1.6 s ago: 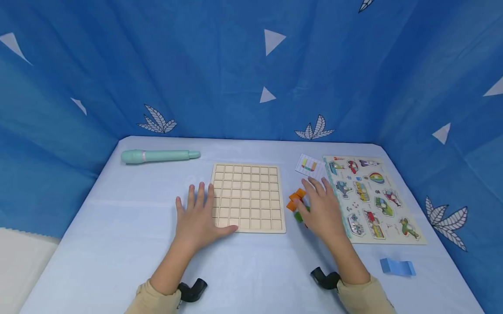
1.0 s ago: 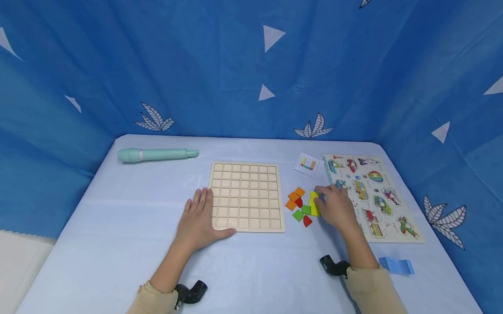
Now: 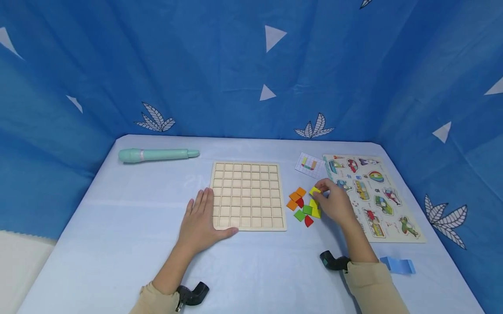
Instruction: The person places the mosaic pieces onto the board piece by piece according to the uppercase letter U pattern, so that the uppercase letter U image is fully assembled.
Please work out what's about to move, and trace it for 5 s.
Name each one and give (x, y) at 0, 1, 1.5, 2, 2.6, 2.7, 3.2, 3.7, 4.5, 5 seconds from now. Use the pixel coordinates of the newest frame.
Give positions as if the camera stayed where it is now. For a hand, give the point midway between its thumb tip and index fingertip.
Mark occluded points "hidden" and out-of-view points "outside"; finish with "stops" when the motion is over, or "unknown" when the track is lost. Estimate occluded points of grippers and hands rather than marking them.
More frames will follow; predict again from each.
yellow square tile: (314, 192) (274, 176) (253, 174) (239, 172) (232, 172) stops
right hand: (315, 191) (274, 174) (252, 172) (237, 171) (230, 171) stops

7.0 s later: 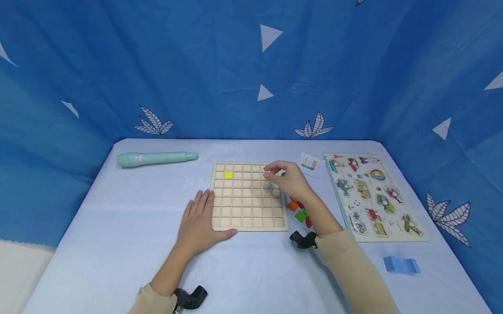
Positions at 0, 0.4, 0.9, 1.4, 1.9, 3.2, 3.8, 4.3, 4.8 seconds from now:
right hand: (264, 173) (287, 179) (309, 190) (317, 195) (317, 198) (315, 203) stops

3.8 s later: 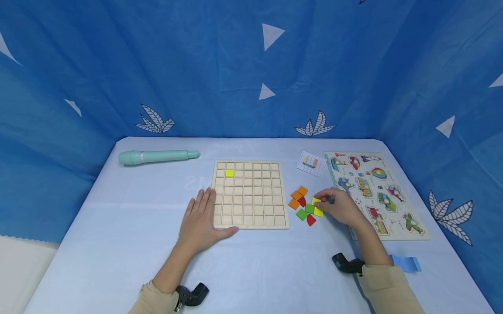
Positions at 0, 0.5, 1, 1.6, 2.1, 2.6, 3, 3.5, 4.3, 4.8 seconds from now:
yellow square tile: (316, 201) (316, 201) (315, 198) (299, 185) (274, 177) (248, 178) (232, 181) stops
right hand: (316, 203) (316, 203) (316, 200) (299, 185) (273, 176) (246, 177) (230, 179) (226, 180) stops

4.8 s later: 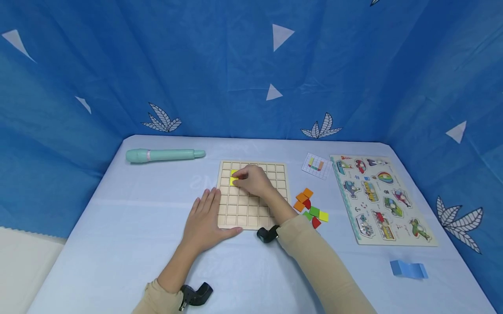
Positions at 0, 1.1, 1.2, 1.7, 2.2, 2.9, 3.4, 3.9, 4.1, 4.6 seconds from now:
right hand: (231, 180) (247, 182) (253, 183) (283, 188) (313, 202) (324, 211) (323, 214) stops

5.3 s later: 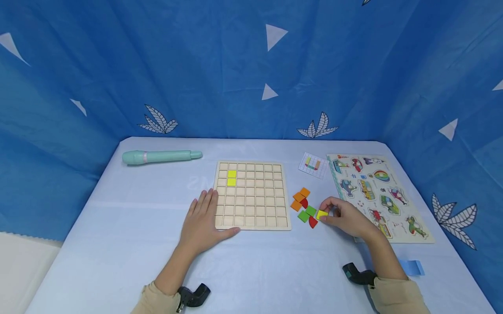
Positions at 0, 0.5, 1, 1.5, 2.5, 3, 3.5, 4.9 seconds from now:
yellow square tile: (321, 215) (320, 210) (305, 198) (282, 188) (241, 189) (233, 189) stops
right hand: (321, 218) (319, 211) (305, 197) (281, 188) (238, 189) (230, 188) stops

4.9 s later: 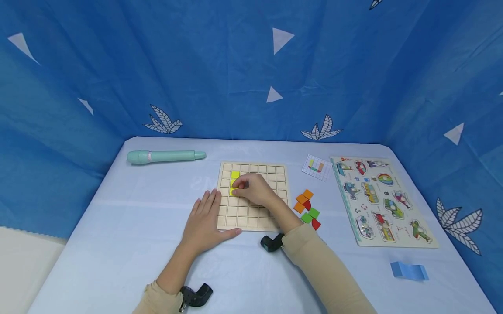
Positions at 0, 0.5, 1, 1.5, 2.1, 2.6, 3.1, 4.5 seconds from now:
right hand: (231, 192) (234, 188) (256, 190) (287, 191) (312, 201) (318, 210) (318, 216) (318, 227)

